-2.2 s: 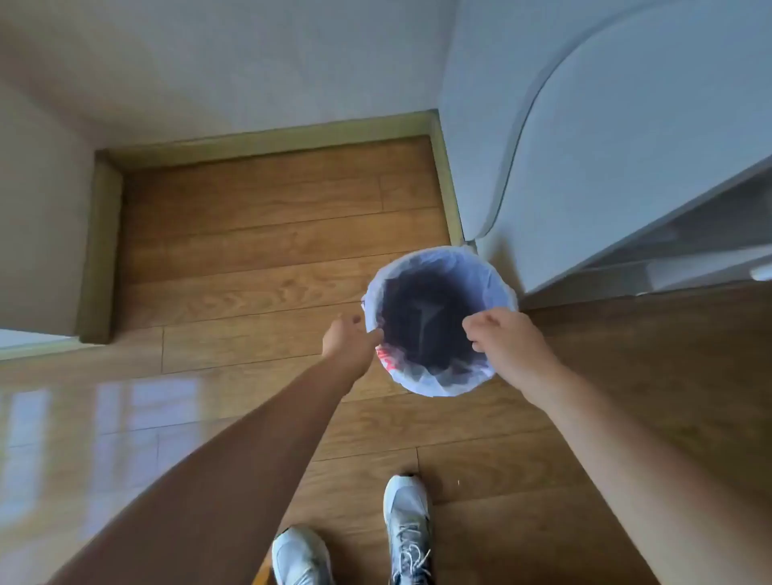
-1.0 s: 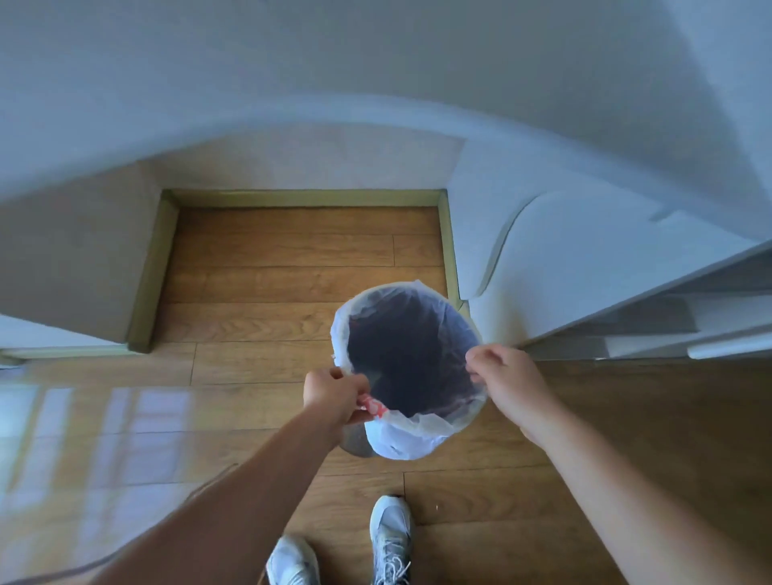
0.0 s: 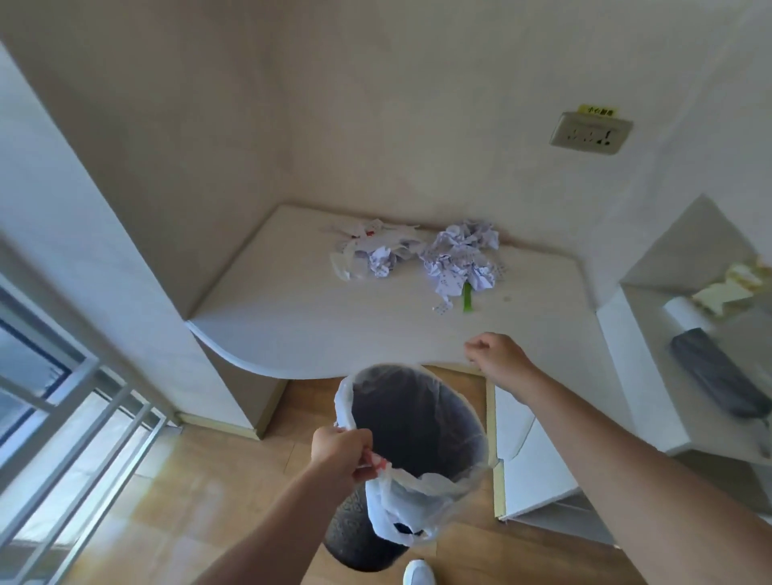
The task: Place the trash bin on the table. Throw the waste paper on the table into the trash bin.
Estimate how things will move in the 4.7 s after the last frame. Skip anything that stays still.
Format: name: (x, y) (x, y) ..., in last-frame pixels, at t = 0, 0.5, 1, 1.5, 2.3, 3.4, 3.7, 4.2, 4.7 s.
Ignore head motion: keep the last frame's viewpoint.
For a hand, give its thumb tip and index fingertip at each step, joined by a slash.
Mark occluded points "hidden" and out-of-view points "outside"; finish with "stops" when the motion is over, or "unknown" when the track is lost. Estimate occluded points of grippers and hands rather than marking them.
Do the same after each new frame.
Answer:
black trash bin with white liner: (404, 458) (326, 372) (238, 257) (178, 303) (244, 253) (239, 262) stops
pile of crumpled white waste paper: (428, 256) (428, 256) (428, 256) (428, 256) (428, 256) (428, 256) (428, 256) (428, 245) (366, 254)
green paper strip: (467, 296) (467, 296) (467, 296) (467, 296) (467, 296) (467, 296) (467, 296) (467, 296) (416, 276)
red wrapper scrap: (369, 233) (369, 233) (369, 233) (369, 233) (369, 233) (369, 233) (369, 233) (369, 233) (318, 226)
left hand: (368, 450)/(363, 444) (261, 381)/(254, 376) (166, 270)/(158, 266) (74, 307)/(61, 302) (166, 253)/(161, 250) (185, 267)/(203, 279) (368, 294)/(363, 295) (409, 258)/(395, 234) (354, 250)/(335, 246)
right hand: (463, 347)/(464, 356) (391, 273)/(398, 284) (307, 175)/(312, 205) (248, 217)/(260, 244) (310, 179)/(310, 195) (462, 226)/(454, 234) (491, 259)/(506, 254) (461, 252)/(483, 247) (380, 250)/(389, 236)

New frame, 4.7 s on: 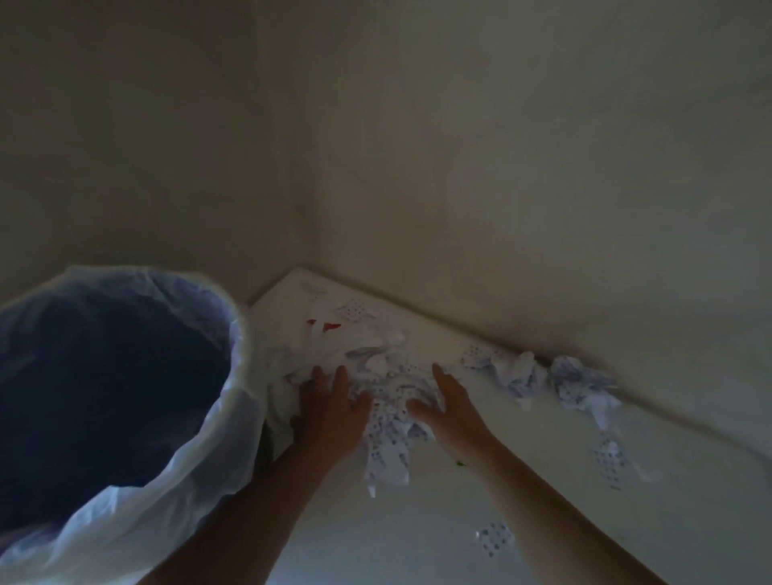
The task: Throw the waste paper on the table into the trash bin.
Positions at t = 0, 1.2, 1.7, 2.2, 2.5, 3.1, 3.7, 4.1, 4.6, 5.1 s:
black trash bin with white liner: (121, 422) (121, 422) (121, 422) (121, 422) (121, 422) (121, 422) (121, 422) (121, 422) (163, 423) (94, 490)
pile of crumpled white waste paper: (386, 392) (347, 367) (350, 367) (353, 365) (351, 365) (354, 375) (339, 354) (299, 415) stops
green paper strip: (461, 463) (488, 470) (452, 395) (437, 371) stops
red wrapper scrap: (326, 326) (289, 300) stops
left hand: (365, 389)/(342, 366) (393, 453)/(388, 394) (372, 467)/(375, 407) (363, 500)/(385, 436) (380, 481)/(386, 430) outside/(501, 537) (397, 422)/(392, 404) unknown
right hand: (405, 401)/(430, 365) (454, 487)/(488, 451) (445, 446)/(476, 414) (538, 438)/(568, 411) (519, 439)/(540, 428) (540, 430)/(563, 417) (404, 374)/(416, 354) (362, 300)/(362, 302) (204, 337)/(210, 325) (178, 418)/(164, 409)

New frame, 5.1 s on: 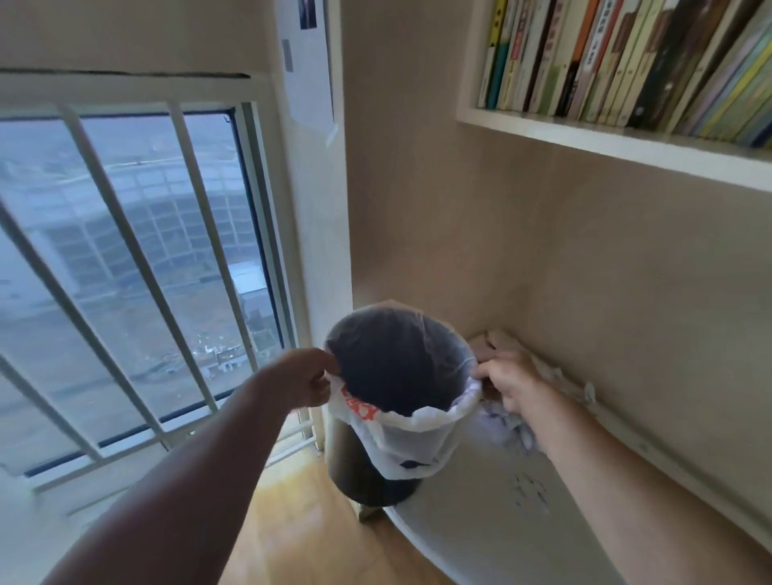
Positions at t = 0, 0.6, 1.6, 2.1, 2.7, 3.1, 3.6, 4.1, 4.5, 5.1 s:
black trash bin with white liner: (396, 404) (279, 491) (315, 521) (323, 517) (325, 516) (318, 505) (322, 514) (328, 529) stops
pile of crumpled white waste paper: (507, 420) (507, 420) (504, 388) (444, 423) (453, 438) (408, 443) (399, 476) (377, 480) (533, 416) (533, 416)
left hand: (343, 379)/(338, 367) (197, 499)/(197, 485) (285, 515)/(283, 515) (294, 511)/(293, 510) (298, 502)/(299, 500) (298, 492)/(299, 490) (308, 496)/(308, 494) (313, 507)/(312, 509) (310, 511)/(309, 514) (309, 515)/(309, 514)
right hand: (470, 381)/(469, 373) (377, 442)/(375, 441) (456, 399)/(467, 388) (369, 464)/(375, 433) (404, 392)/(413, 366) (364, 452)/(357, 430) (452, 405)/(464, 382) (409, 446)/(424, 425) (403, 452)/(420, 425) (367, 510)/(377, 471)

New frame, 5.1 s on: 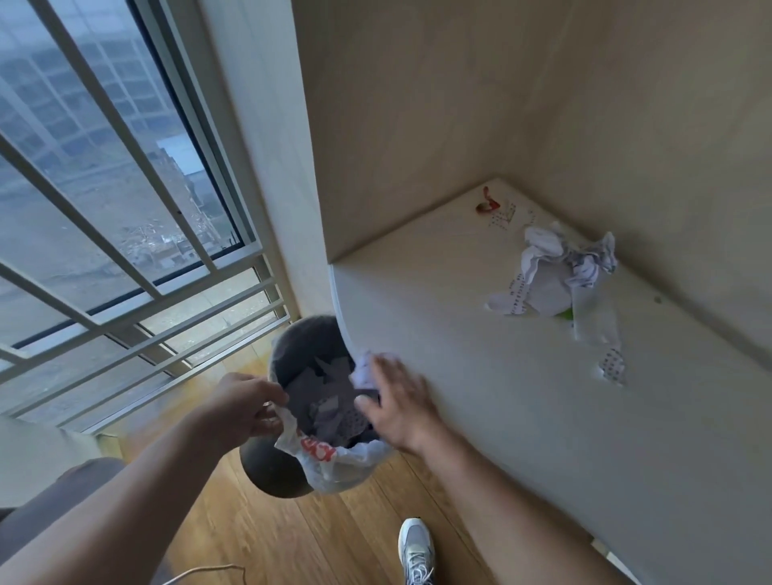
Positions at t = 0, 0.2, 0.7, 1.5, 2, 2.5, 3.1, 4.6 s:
black trash bin with white liner: (311, 410) (319, 408) (325, 394) (312, 390) (313, 394) (309, 380) (306, 381) (193, 379)
pile of crumpled white waste paper: (561, 275) (561, 275) (560, 264) (538, 231) (538, 231) (529, 221) (489, 207) (478, 210)
left hand: (286, 406)/(286, 404) (286, 401)/(285, 401) (300, 387)/(301, 388) (285, 384)/(285, 383) (282, 391)/(282, 390) (282, 374)/(284, 372) (287, 371)/(287, 371) (29, 417)/(7, 409)
right hand: (357, 394)/(366, 350) (389, 356)/(401, 313) (539, 291)/(581, 280) (382, 346)/(377, 316) (354, 352)/(335, 325) (523, 260)/(539, 231) (490, 255)/(489, 254) (268, 441)/(253, 413)

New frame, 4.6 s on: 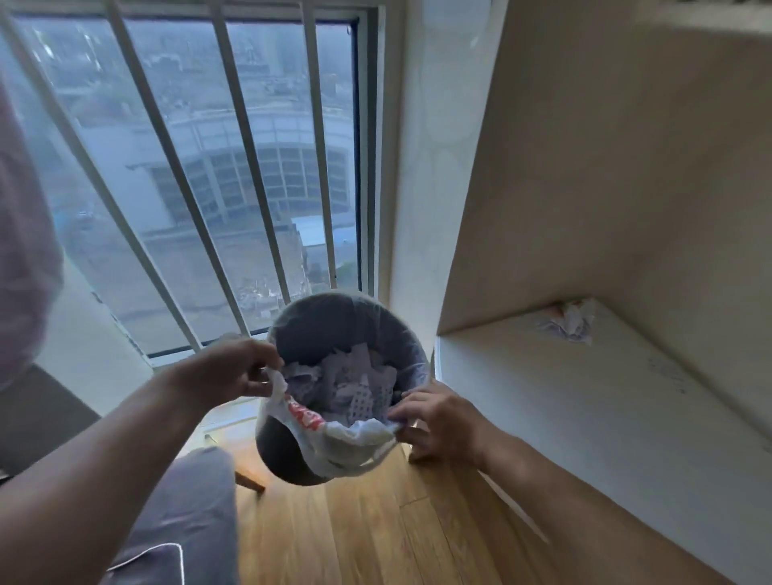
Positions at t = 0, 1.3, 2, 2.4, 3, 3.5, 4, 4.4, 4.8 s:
black trash bin with white liner: (341, 386) (581, 340) stops
pile of crumpled white waste paper: (572, 321) (572, 321) (579, 317) (588, 306) (596, 348) (674, 474) (677, 483) (637, 483) (650, 473)
red wrapper scrap: (577, 310) (577, 310) (577, 310) (595, 301) (636, 355) (700, 469) (709, 483) (685, 489) (673, 465)
left hand: (279, 370)/(276, 361) (677, 207)/(631, 200) (643, 343)/(628, 319) (604, 317)/(596, 301) (642, 361)/(630, 351) (719, 488)/(710, 469) (696, 489)/(698, 455) (598, 388)/(563, 367) (664, 473)/(639, 443)
right hand: (397, 434)/(388, 414) (667, 345)/(661, 325) (734, 445)/(751, 424) (673, 396)/(678, 372) (652, 401)/(661, 377) outside (755, 485)/(755, 453) outside (682, 492)/(684, 467)

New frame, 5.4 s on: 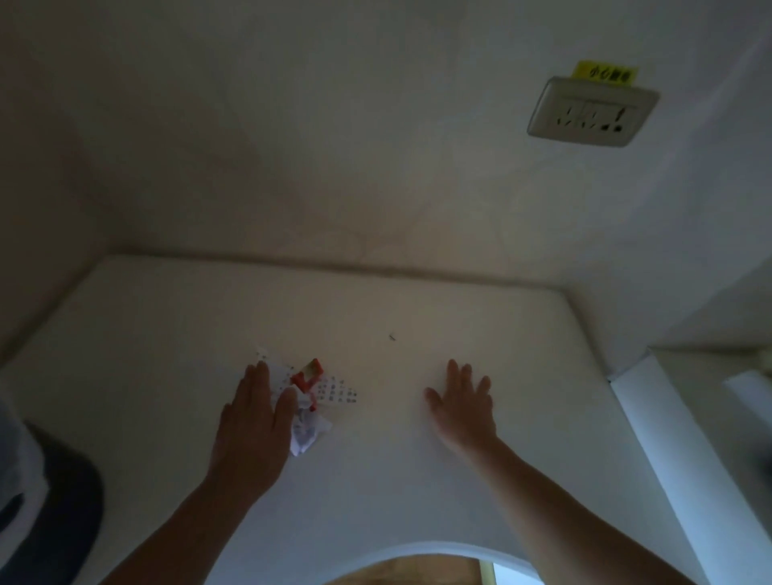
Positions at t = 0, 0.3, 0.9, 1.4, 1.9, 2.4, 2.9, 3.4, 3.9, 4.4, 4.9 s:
black trash bin with white liner: (36, 501) (36, 501) (36, 501) (36, 501) (36, 501) (36, 501) (36, 501) (36, 501) outside outside hidden
pile of crumpled white waste paper: (299, 410) (290, 422) (269, 430) (267, 426) (243, 431) (243, 423) (249, 447) stops
red wrapper scrap: (308, 378) (307, 375) (280, 397) (295, 384) hidden hidden hidden (248, 391) stops
left hand: (288, 394)/(262, 365) (271, 385)/(250, 353) (268, 470)/(232, 386) (261, 485)/(232, 383) (250, 486)/(209, 384) (246, 477)/(166, 396) (210, 441)/(159, 394) unknown
right hand: (431, 387)/(456, 360) (338, 404)/(352, 361) (290, 413)/(296, 374) (316, 407)/(322, 360) (253, 407)/(248, 372) (163, 377)/(151, 362) (219, 369)/(214, 355) (318, 434)/(335, 438) (228, 427)/(242, 431) (112, 466)/(123, 429) outside/(36, 532)

